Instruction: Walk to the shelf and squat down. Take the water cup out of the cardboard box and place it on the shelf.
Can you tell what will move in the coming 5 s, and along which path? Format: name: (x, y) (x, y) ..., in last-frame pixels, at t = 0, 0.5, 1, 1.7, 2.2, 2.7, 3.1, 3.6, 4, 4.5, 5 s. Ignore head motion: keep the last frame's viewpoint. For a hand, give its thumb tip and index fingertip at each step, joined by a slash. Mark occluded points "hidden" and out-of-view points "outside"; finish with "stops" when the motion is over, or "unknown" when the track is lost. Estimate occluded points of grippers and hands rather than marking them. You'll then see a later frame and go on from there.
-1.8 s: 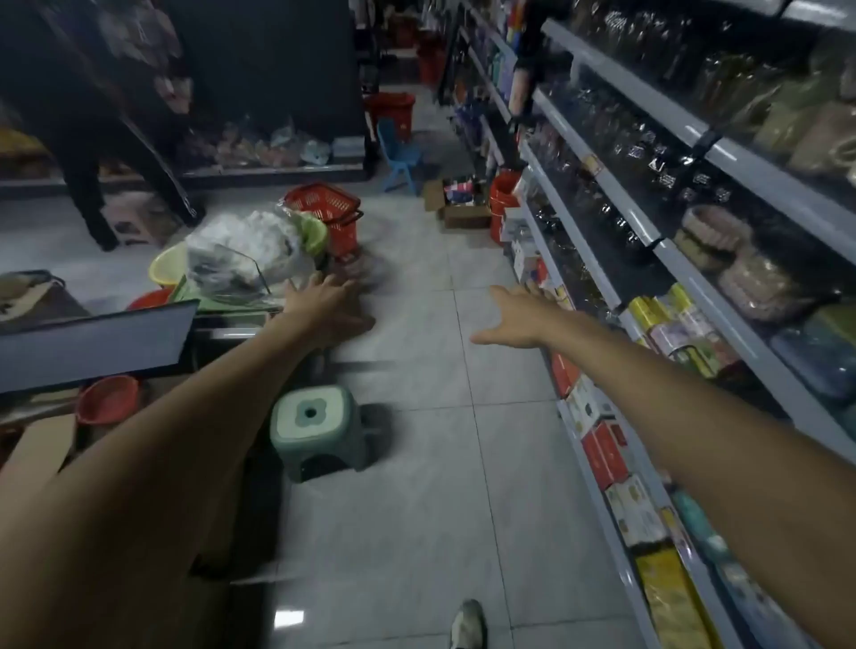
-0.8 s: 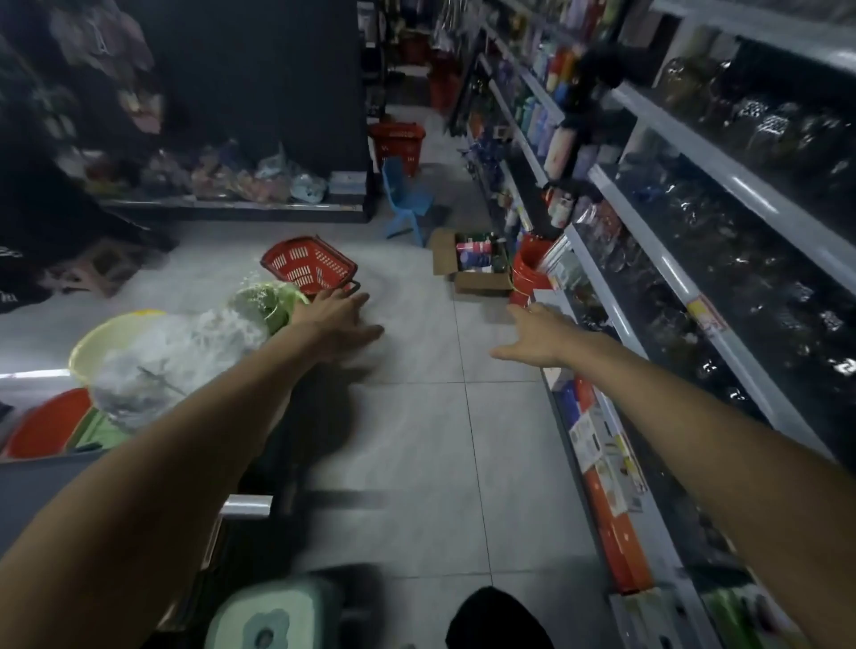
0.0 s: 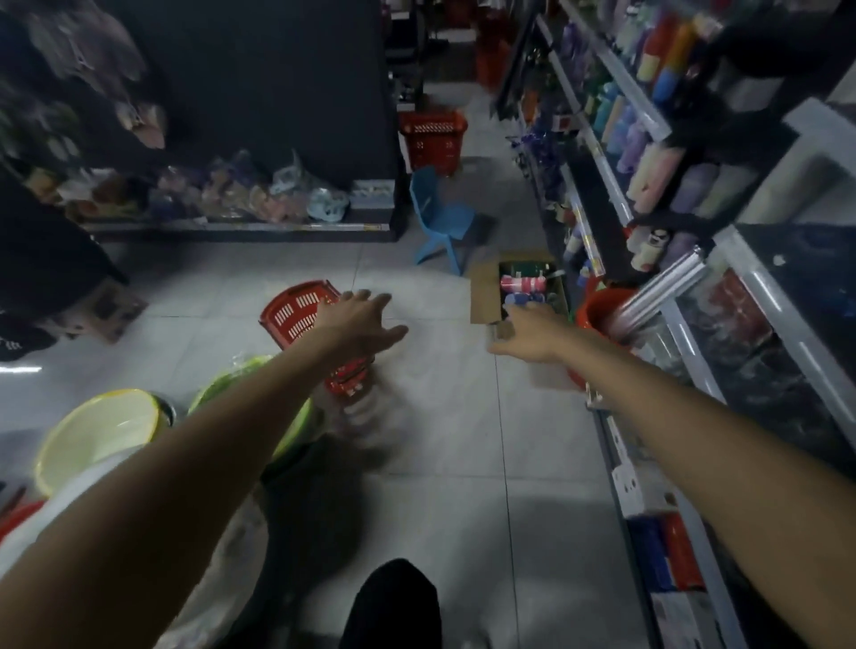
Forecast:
left hand: (408, 327)/(388, 290) (390, 193)/(377, 178) (407, 129)/(398, 120) (465, 83)/(466, 78) (520, 84)/(532, 84) (553, 106)/(574, 107) (557, 126)/(581, 135) (536, 163)/(550, 180) (522, 198)/(536, 209) (519, 240)/(533, 252) (521, 239)/(537, 245)
right hand: (486, 348)/(502, 325) (448, 211)/(464, 200) (454, 143)/(469, 132) (497, 102)/(514, 101) (525, 104)/(551, 112) (547, 114)/(570, 144) (558, 127)/(573, 159) (527, 173)/(530, 191) (515, 208)/(517, 225) (511, 253)/(520, 262) (511, 249)/(526, 256)

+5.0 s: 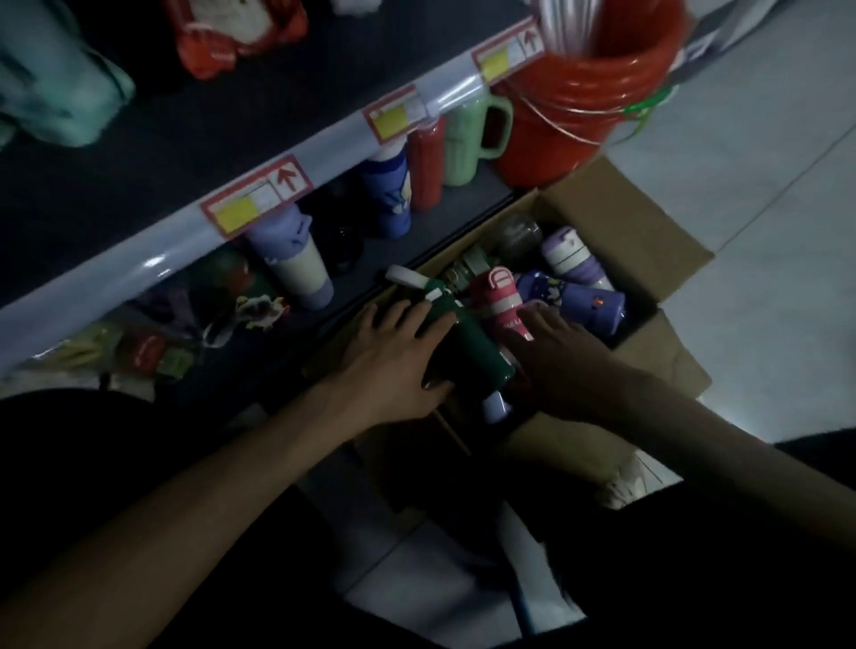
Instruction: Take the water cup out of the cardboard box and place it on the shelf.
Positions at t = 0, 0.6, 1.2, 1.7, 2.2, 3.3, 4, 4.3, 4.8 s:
dark green tumbler: (468, 343) (468, 343) (468, 343) (468, 343) (470, 334) (334, 311) (364, 264) (378, 263) (281, 258)
left hand: (451, 381)/(452, 307) (412, 426)/(392, 339) (459, 364)/(453, 286) (456, 353)/(441, 345) (492, 327)/(403, 320) (351, 343)/(340, 297) (329, 297)/(304, 249) (325, 293)/(327, 254) (245, 299)/(225, 262)
right hand: (513, 390)/(504, 324) (536, 440)/(551, 355) (549, 374)/(547, 302) (538, 412)/(529, 376) (561, 409)/(553, 379) (381, 372)/(382, 332) (389, 351)/(371, 271) (364, 332)/(358, 277) (300, 343)/(298, 253)

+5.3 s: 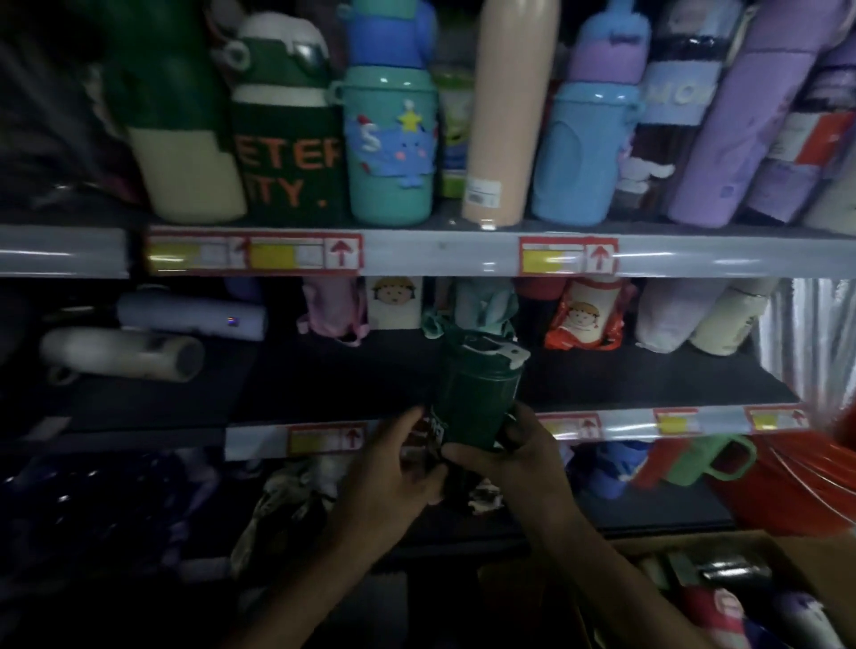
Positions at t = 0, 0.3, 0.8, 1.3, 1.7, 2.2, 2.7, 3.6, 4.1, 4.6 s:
dark green tumbler: (472, 401) (371, 354) (319, 324) (321, 309) (324, 312) stops
pink HELLO bottle: (720, 622) (720, 622) (720, 622) (720, 622) (720, 622) (720, 622) (720, 622) (720, 622) outside outside
left hand: (441, 463)/(431, 404) (373, 419)/(357, 385) (309, 372)/(307, 366) (305, 354)/(304, 362) (308, 354)/(314, 346) (323, 388)/(305, 336) (405, 438)/(390, 369) outside/(686, 646) outside/(679, 609) outside/(702, 636)
right hand: (444, 452)/(478, 401) (353, 402)/(379, 357) (315, 367)/(330, 333) (316, 342)/(335, 321) (319, 345)/(344, 324) (337, 381)/(374, 342) (458, 460)/(506, 384) outside outside outside

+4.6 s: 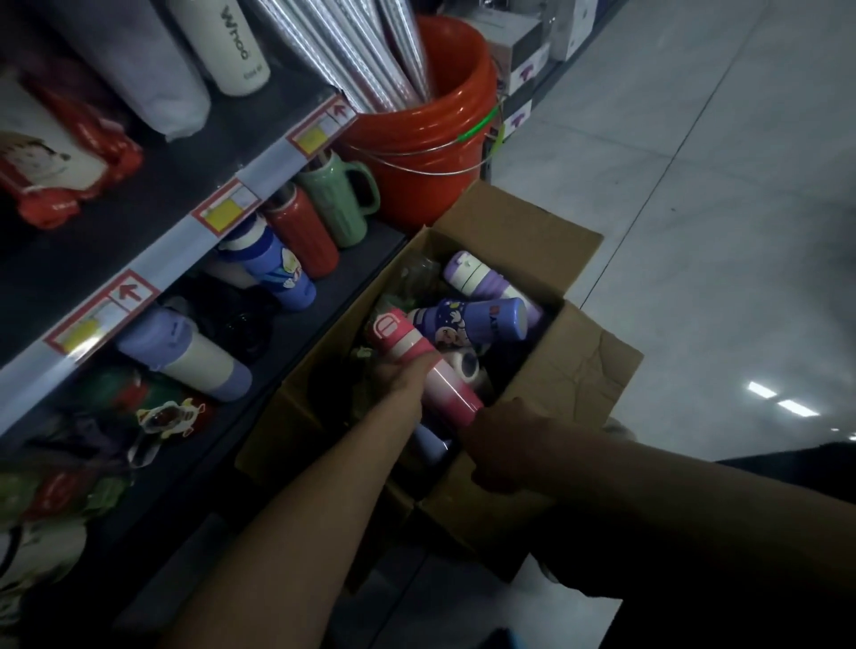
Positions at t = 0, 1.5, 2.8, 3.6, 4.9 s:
pink HELLO bottle: (428, 369) (116, 435) outside outside outside
left hand: (445, 340)/(398, 354) (170, 444)/(149, 410) outside outside outside
right hand: (480, 461)/(473, 438) (196, 498)/(186, 426) outside outside outside

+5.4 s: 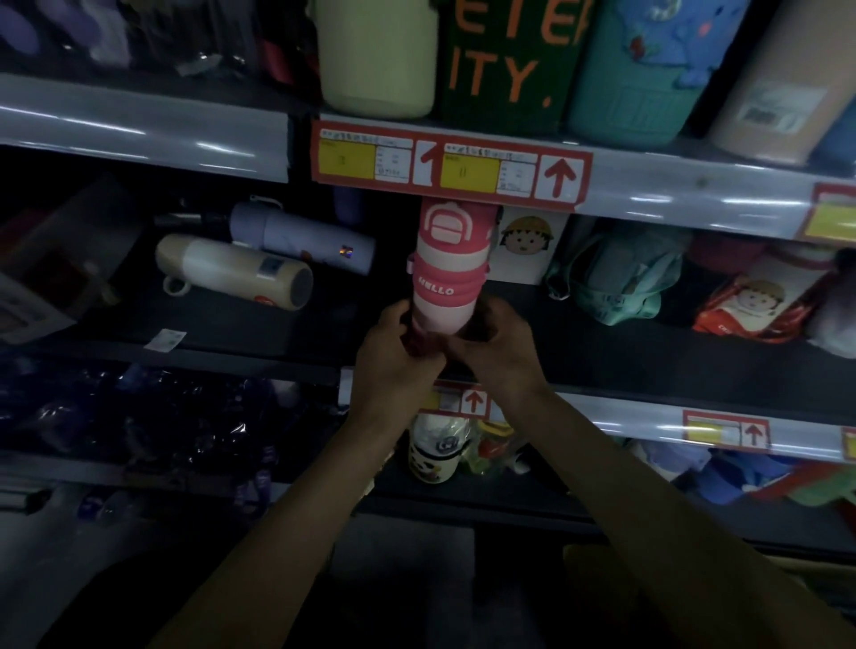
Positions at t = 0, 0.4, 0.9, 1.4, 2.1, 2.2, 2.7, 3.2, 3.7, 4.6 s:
left hand: (437, 350)/(422, 301) (437, 366)/(405, 305) (567, 482)/(534, 386) outside/(830, 541) outside outside outside outside/(751, 643) outside outside
right hand: (432, 335)/(459, 299) (460, 361)/(489, 303) (626, 489)/(649, 374) outside outside outside outside outside outside outside

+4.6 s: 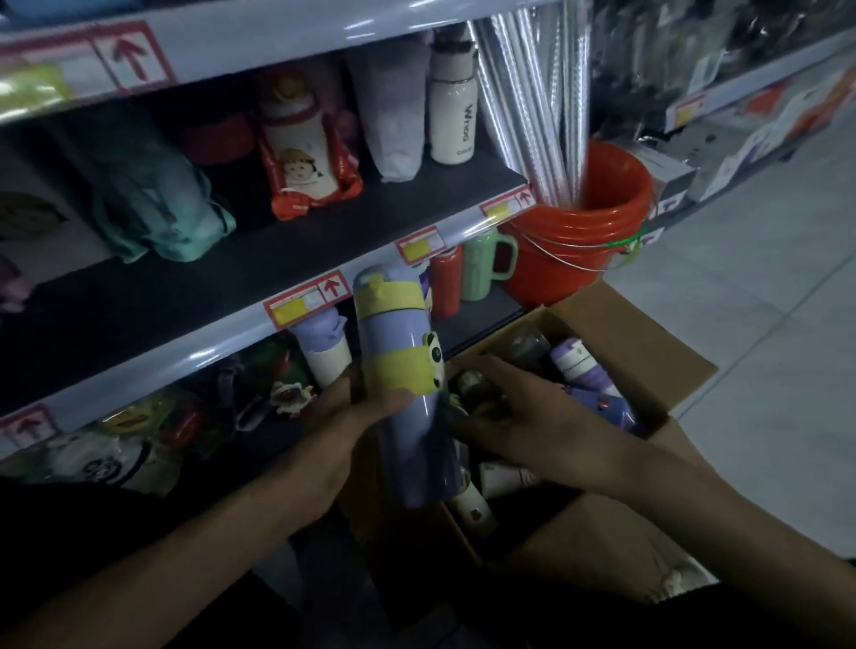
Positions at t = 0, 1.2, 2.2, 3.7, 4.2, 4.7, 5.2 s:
blue and yellow panda bottle: (407, 385) (384, 396) (301, 355) (2, 237) outside stops
left hand: (412, 394)/(404, 360) (350, 328)/(394, 349) (256, 367)/(279, 374) (45, 326)/(2, 275) (64, 330)/(47, 282) (96, 341)/(59, 283) (243, 379)/(221, 300)
right hand: (446, 423)/(440, 367) (397, 422)/(414, 352) (323, 411)/(333, 338) (16, 269)/(54, 237) (36, 297)/(88, 265) (134, 316)/(133, 259) (290, 371)/(325, 272)

